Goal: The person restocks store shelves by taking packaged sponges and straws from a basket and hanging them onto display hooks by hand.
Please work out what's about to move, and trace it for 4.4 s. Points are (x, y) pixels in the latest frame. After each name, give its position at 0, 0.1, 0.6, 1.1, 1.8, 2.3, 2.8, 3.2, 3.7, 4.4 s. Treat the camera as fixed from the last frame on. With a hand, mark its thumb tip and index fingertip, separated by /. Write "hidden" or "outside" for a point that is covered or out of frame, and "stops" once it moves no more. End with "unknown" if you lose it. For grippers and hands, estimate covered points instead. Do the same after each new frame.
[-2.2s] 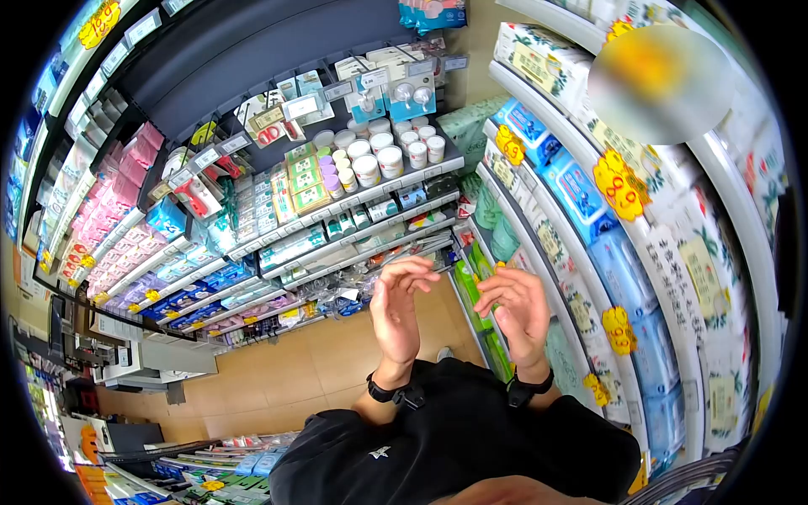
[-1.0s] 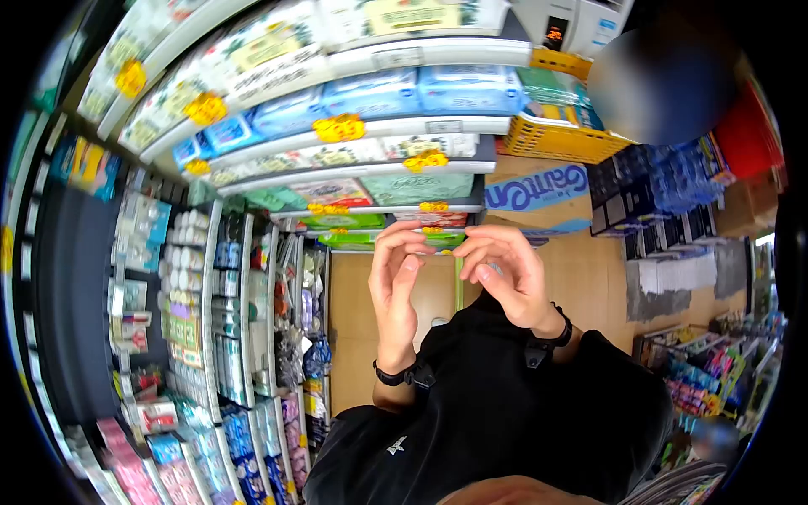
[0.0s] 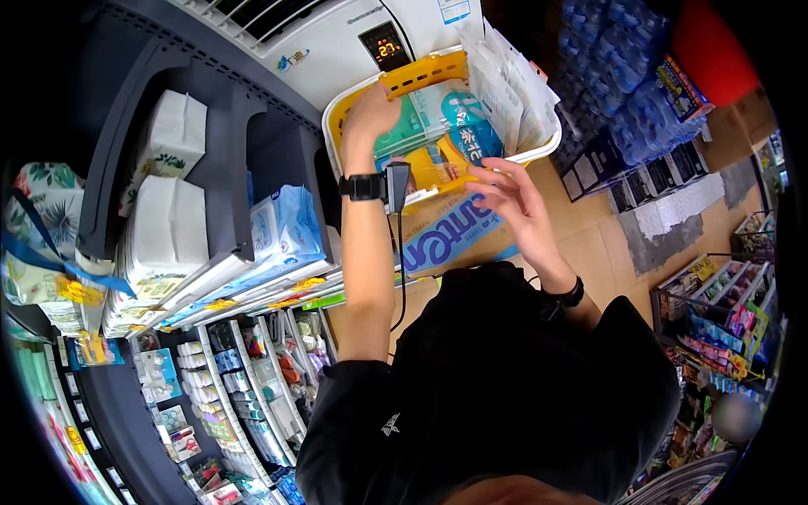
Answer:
green and white Kohlays pack: (423, 116) (423, 116) (425, 115) (423, 121) (413, 115) (418, 135) (379, 231) (284, 352) (250, 453) (219, 450)
left hand: (402, 98)/(390, 94) (396, 91)/(386, 87) (410, 97)/(394, 90) (412, 113)/(392, 106) (383, 96)/(374, 97) (396, 172)/(369, 147) (373, 303)/(349, 285) (301, 405)/(280, 394) (263, 479)/(254, 472) (233, 478)/(225, 472)
right hand: (492, 199)/(486, 163) (488, 186)/(481, 152) (446, 142)/(435, 134) (437, 138)/(425, 138) (456, 145)/(451, 115) (480, 168)/(481, 122) (452, 252)/(457, 195) (335, 360)/(309, 321) (276, 446)/(254, 433) (255, 447)/(238, 435)

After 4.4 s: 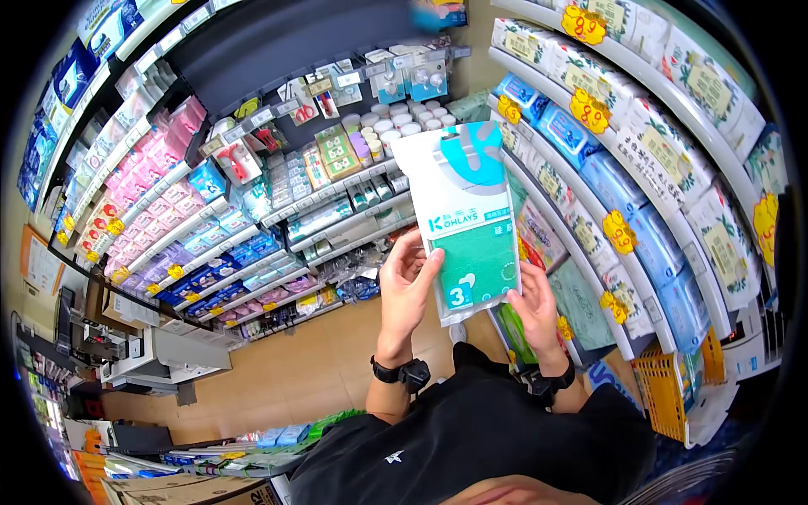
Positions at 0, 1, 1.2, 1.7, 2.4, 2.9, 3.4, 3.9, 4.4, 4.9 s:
green and white Kohlays pack: (463, 220) (452, 43) (443, 31) outside outside outside outside outside outside (409, 1)
left hand: (441, 254)/(433, 232) (436, 54)/(422, 40) (427, 37)/(416, 25) (410, 2)/outside outside outside outside outside outside (403, 58)/(395, 46)
right hand: (507, 295)/(513, 264) (491, 88)/(494, 72) (478, 69)/(481, 56) (453, 29)/(458, 18) (444, 19)/(447, 10) (421, 17)/(423, 8) (422, 15)/(427, 6) (424, 18)/(425, 9) (430, 25)/(430, 16) (456, 63)/(452, 48)

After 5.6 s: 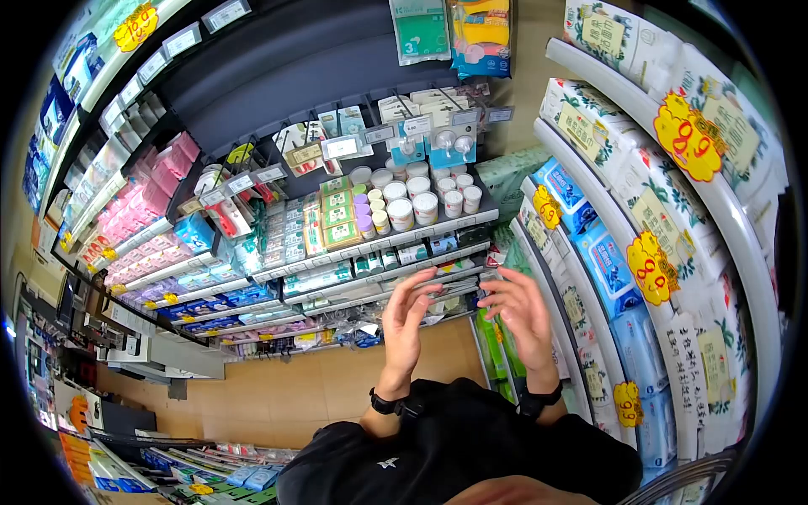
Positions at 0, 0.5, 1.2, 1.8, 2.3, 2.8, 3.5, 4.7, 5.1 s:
left hand: (425, 297)/(430, 274) (417, 388)/(419, 359) outside/(449, 499) outside unknown
right hand: (502, 309)/(503, 268) (487, 411)/(492, 368) outside outside unknown

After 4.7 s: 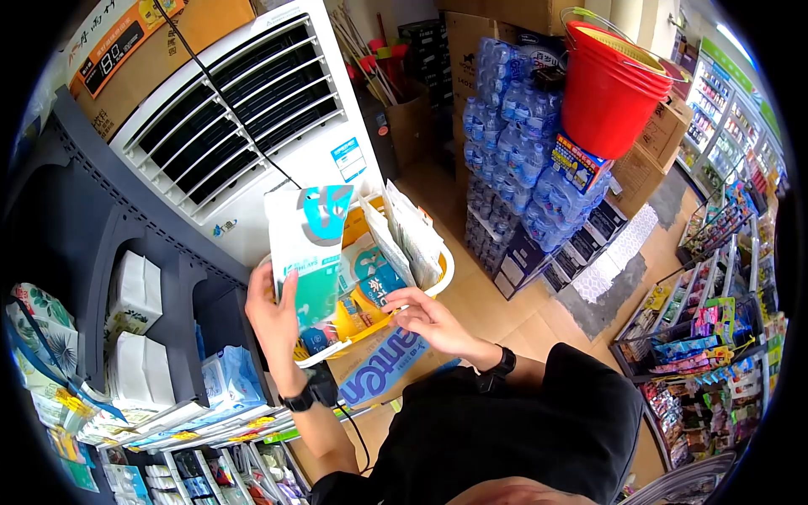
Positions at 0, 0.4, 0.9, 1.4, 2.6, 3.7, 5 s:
green and white Kohlays pack: (307, 256) (320, 319) (298, 392) (256, 494) outside outside hidden
left hand: (296, 276)/(285, 269) (304, 351)/(294, 343) (286, 435)/(272, 426) outside outside outside unknown
right hand: (402, 322)/(389, 300) (392, 337)/(381, 310) (364, 402)/(347, 385) (311, 489)/(290, 477) outside outside/(130, 495) unknown

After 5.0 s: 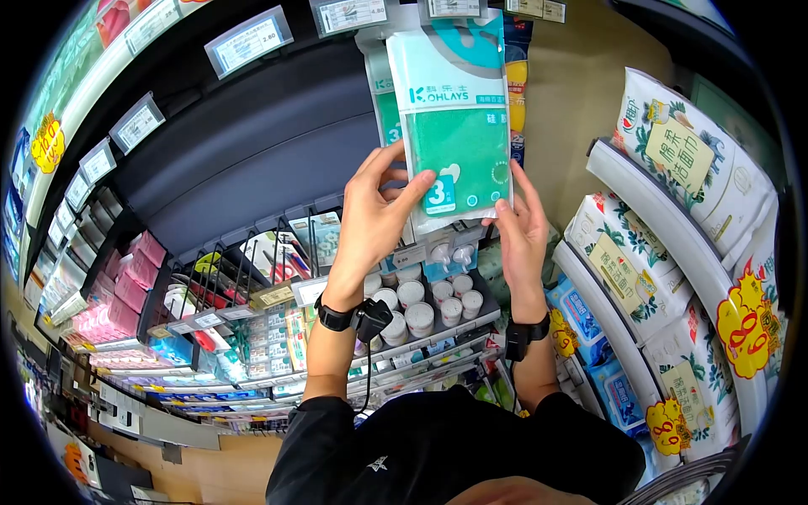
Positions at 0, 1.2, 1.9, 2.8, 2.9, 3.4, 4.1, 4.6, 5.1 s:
green and white Kohlays pack: (456, 120) (407, 98) (416, 111) stops
left hand: (433, 176)/(419, 144) (387, 125)/(378, 118) (405, 184)/(383, 155) (402, 481)/(409, 457) (401, 492)/(409, 467) outside outside unknown
right hand: (501, 198)/(513, 163) (484, 209)/(490, 177) (482, 285)/(481, 246) (465, 500)/(469, 466) outside/(471, 478) outside unknown

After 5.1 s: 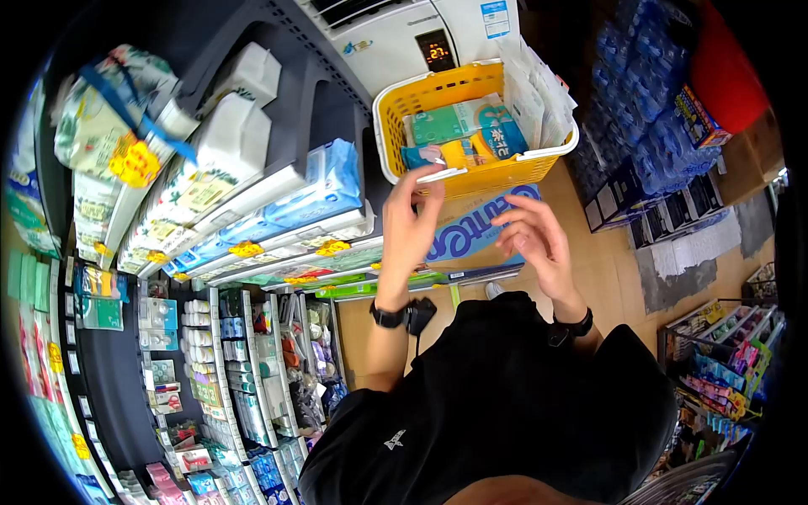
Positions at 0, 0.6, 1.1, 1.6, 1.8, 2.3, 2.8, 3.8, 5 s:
blue and yellow Chahua sponge pack: (467, 150) (467, 150) (474, 152) (476, 143) (472, 126) (455, 90) (418, 178) (253, 396) (166, 328)
left hand: (440, 186)/(436, 174) (466, 130)/(457, 121) (467, 148)/(457, 138) (464, 143)/(454, 129) (460, 126)/(447, 115) (431, 112)/(411, 103) (407, 212)/(390, 203) (263, 426)/(252, 422) (186, 354)/(177, 355)
right hand: (517, 237)/(510, 200) (544, 179)/(534, 150) (541, 170)/(531, 142) (543, 172)/(531, 150) (535, 174)/(524, 149) (519, 171)/(512, 140) (472, 217)/(464, 181) (296, 399)/(280, 381) (192, 330)/(184, 312)

